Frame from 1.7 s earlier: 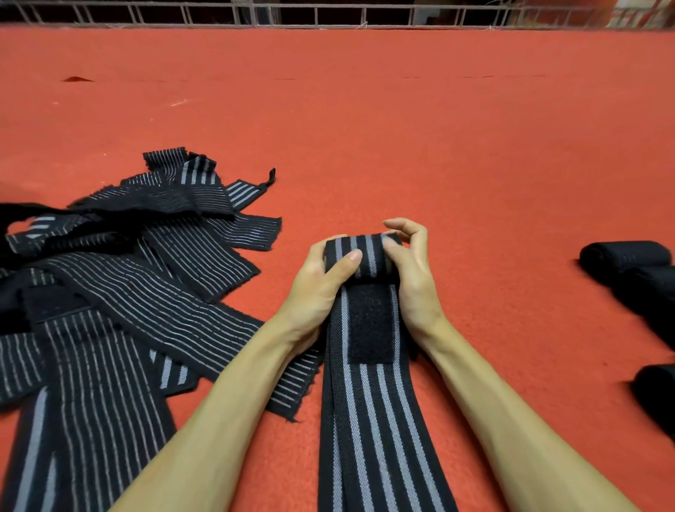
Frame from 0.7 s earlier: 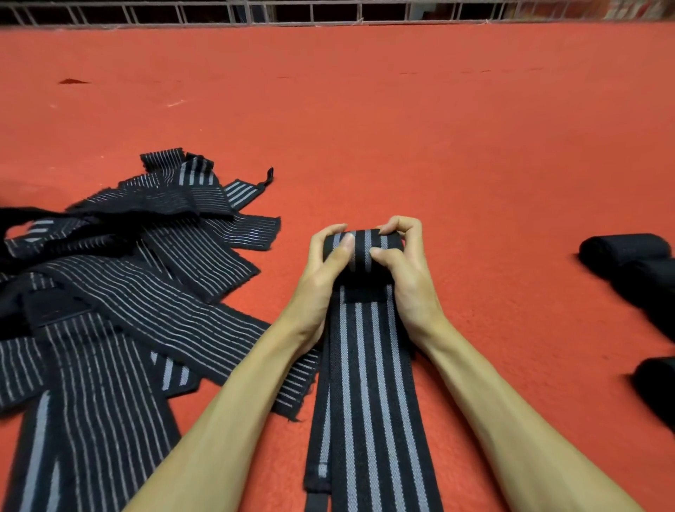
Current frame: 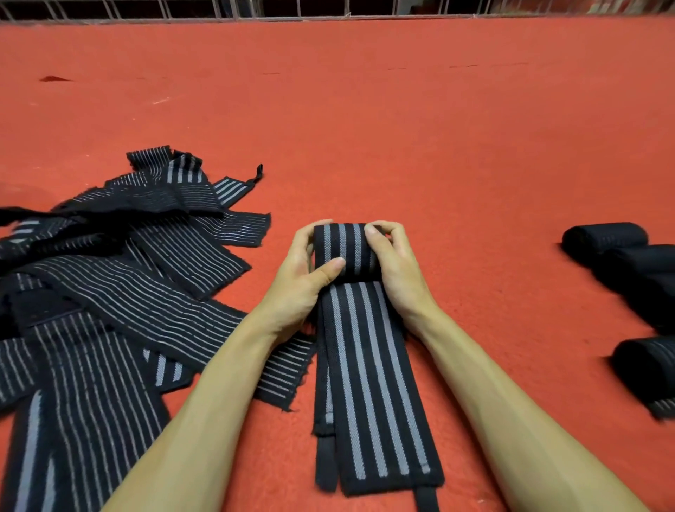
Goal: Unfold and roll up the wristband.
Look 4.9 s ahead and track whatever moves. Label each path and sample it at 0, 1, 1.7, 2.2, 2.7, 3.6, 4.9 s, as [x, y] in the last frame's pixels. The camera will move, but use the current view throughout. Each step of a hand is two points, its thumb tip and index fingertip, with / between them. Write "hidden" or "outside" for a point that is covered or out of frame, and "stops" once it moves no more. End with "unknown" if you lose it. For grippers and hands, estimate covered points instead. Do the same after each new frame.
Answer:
black wristband with wide grey stripes: [353, 285] [344, 265] [355, 256] [344, 253] [426, 255] outside hidden
black wristband with thin white stripes: [142, 304] [142, 304] [142, 304] [142, 304] [142, 304] [142, 304] [161, 325]
left hand: [347, 260]/[335, 226] [346, 244]/[340, 233] [355, 251]/[337, 229] [351, 249]/[334, 235] [413, 268]/[398, 233] [625, 307]/[606, 296] [177, 339]/[182, 338]
right hand: [365, 224]/[360, 229] [374, 218]/[357, 205] [366, 245]/[367, 219] [355, 228]/[356, 224] [415, 253]/[415, 228] [633, 223]/[628, 221] [201, 309]/[227, 316]

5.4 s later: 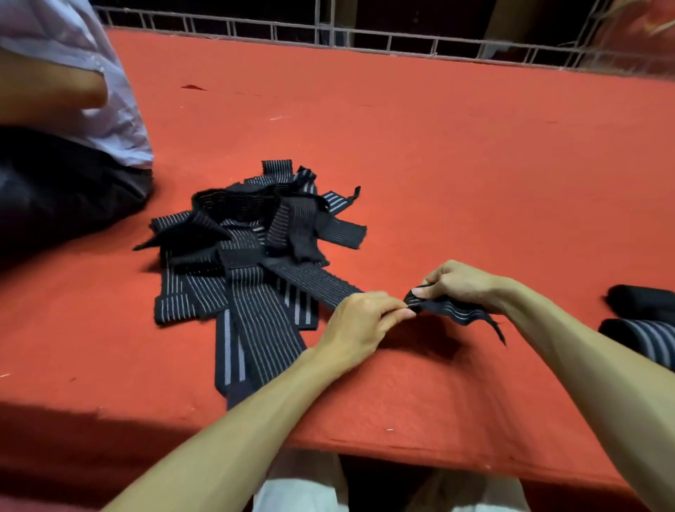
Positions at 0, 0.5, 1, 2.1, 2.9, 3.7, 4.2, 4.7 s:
black wristband with thin white stripes: [343, 292] [349, 301] [321, 289] [315, 302] [557, 272] [507, 348] [473, 366] [481, 404]
left hand: [414, 310]/[408, 312] [291, 262]/[292, 259] [287, 269]/[275, 267] [294, 297]/[290, 294] [495, 289]/[495, 278] [486, 324]/[470, 316] [445, 317]/[436, 307] [291, 298]/[302, 291]
right hand: [413, 294]/[422, 306] [376, 285]/[374, 281] [335, 286]/[331, 289] [294, 266]/[303, 263] [523, 157]/[532, 155] [500, 231]/[505, 235] [452, 262]/[458, 261] [349, 282]/[346, 277]

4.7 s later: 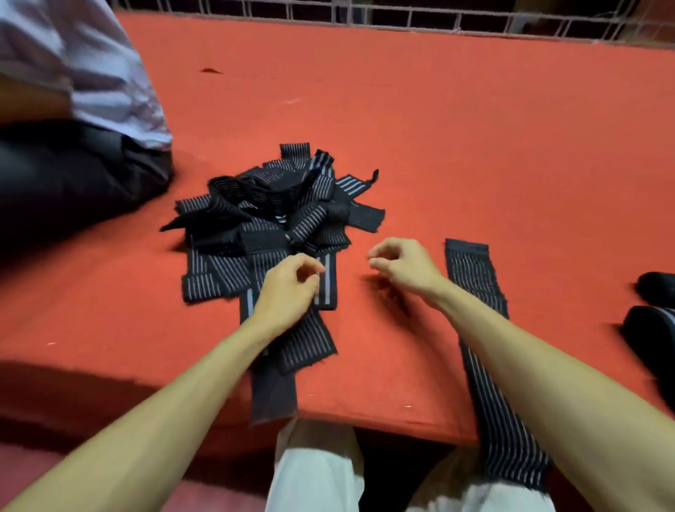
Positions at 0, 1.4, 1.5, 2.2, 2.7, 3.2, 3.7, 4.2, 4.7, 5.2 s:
black wristband with thin white stripes: [491, 375] [491, 375] [491, 375] [491, 375] [491, 375] [491, 375] [491, 375] [491, 375] [491, 375] [507, 333]
black wristband with thin white stripes: [295, 333] [387, 316] [387, 314] [358, 305] [391, 316] [554, 315] [565, 432] [436, 344] [421, 347] [419, 354]
left hand: [314, 278]/[325, 272] [345, 278]/[349, 289] [320, 269]/[325, 269] [312, 282]/[309, 279] [334, 261]/[347, 265] [500, 290]/[515, 273] [545, 274]/[563, 278] [425, 293]/[424, 296] [411, 281]/[402, 278] [468, 276]/[452, 291]
right hand: [371, 264]/[368, 259] [426, 318]/[447, 314] [417, 300]/[431, 295] [343, 266]/[353, 265] [363, 272]/[368, 269] [545, 155]/[544, 142] [537, 141]/[540, 169] [453, 223]/[463, 222] [425, 237]/[428, 236] [503, 244]/[495, 253]

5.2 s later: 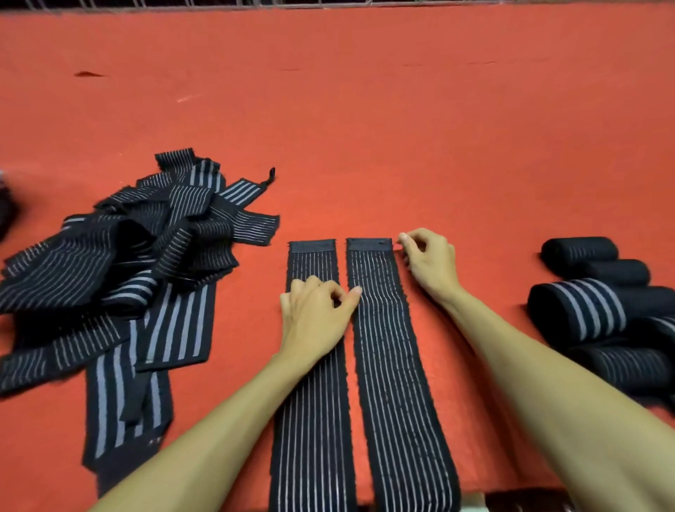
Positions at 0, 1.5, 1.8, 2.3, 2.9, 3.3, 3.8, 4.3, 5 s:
black wristband with thin white stripes: [390, 359] [338, 354] [332, 366] [336, 357] [337, 355] [325, 354] [343, 383] [353, 358] [349, 349]
black wristband with thin white stripes: [314, 391] [314, 391] [314, 391] [320, 356] [322, 354] [307, 372] outside [306, 384] [306, 354]
left hand: [359, 286]/[347, 305] [299, 350]/[320, 340] [283, 275]/[276, 261] [294, 242]/[296, 239] [295, 242]/[295, 240] [298, 243]/[304, 236] [292, 263]/[346, 292] [312, 243]/[322, 242] [312, 250]/[314, 244]
right hand: [402, 237]/[397, 247] [332, 236]/[341, 238] [319, 269]/[326, 266] [315, 242]/[325, 241] [317, 242]/[322, 242] [323, 233]/[326, 237] [352, 240]/[393, 279] [337, 237]/[335, 255] [332, 235]/[327, 252]

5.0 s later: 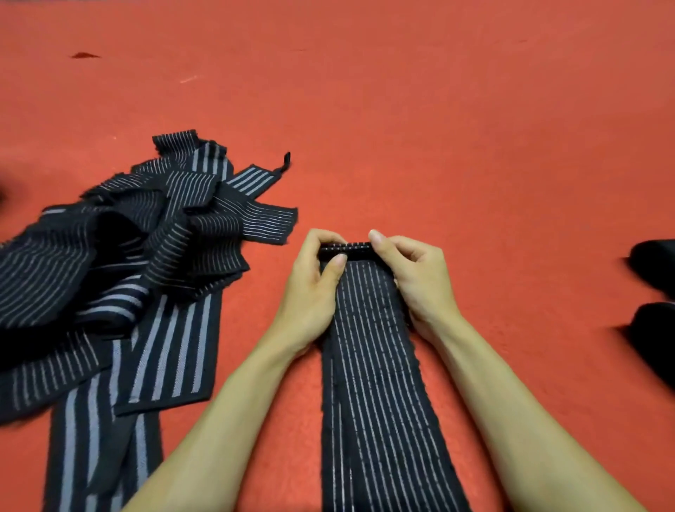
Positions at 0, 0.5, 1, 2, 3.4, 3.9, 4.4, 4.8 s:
black wristband with thin white stripes: [380, 369] [384, 377] [384, 383] [387, 370] [380, 363] [382, 356] [380, 347] [377, 345]
black wristband with thin white stripes: [337, 385] [337, 401] [331, 413] [334, 401] [332, 400] [336, 400] [334, 390] [332, 388]
left hand: [345, 253]/[349, 246] [339, 241]/[346, 249] [337, 263]/[348, 251] [344, 253]/[343, 245] [346, 284]/[356, 236] [358, 263]/[361, 258] [347, 270]/[352, 244] [343, 249]/[343, 236]
right hand: [372, 234]/[365, 256] [364, 258]/[363, 248] [365, 241]/[356, 259] [363, 256]/[359, 251] [362, 253]/[365, 251] [381, 266]/[385, 242] [367, 238]/[357, 258] [360, 264]/[359, 249]

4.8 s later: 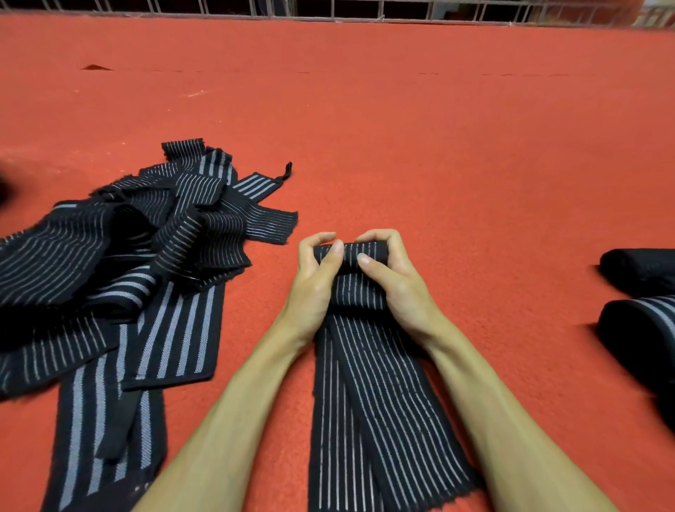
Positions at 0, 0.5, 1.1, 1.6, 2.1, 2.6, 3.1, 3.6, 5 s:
black wristband with thin white stripes: [371, 333] [356, 316] [342, 320] [354, 313] [360, 300] [362, 292] [367, 291] [366, 272] [355, 257]
black wristband with thin white stripes: [331, 359] [326, 350] [336, 320] [351, 313] [357, 300] [358, 286] [363, 281] [364, 264] [355, 257]
left hand: [342, 244]/[342, 233] [294, 234]/[287, 226] [305, 245]/[296, 224] [347, 265]/[344, 241] [337, 241]/[347, 237] [353, 265]/[349, 240] [376, 268]/[357, 232] [361, 260]/[349, 240] [360, 269]/[346, 238]
right hand: [357, 257]/[357, 244] [360, 267]/[352, 281] [369, 320]/[430, 357] [370, 234]/[361, 264] [377, 258]/[374, 240] [369, 239]/[367, 242] [373, 252]/[383, 240] [377, 260]/[380, 233] [374, 242]/[371, 239]

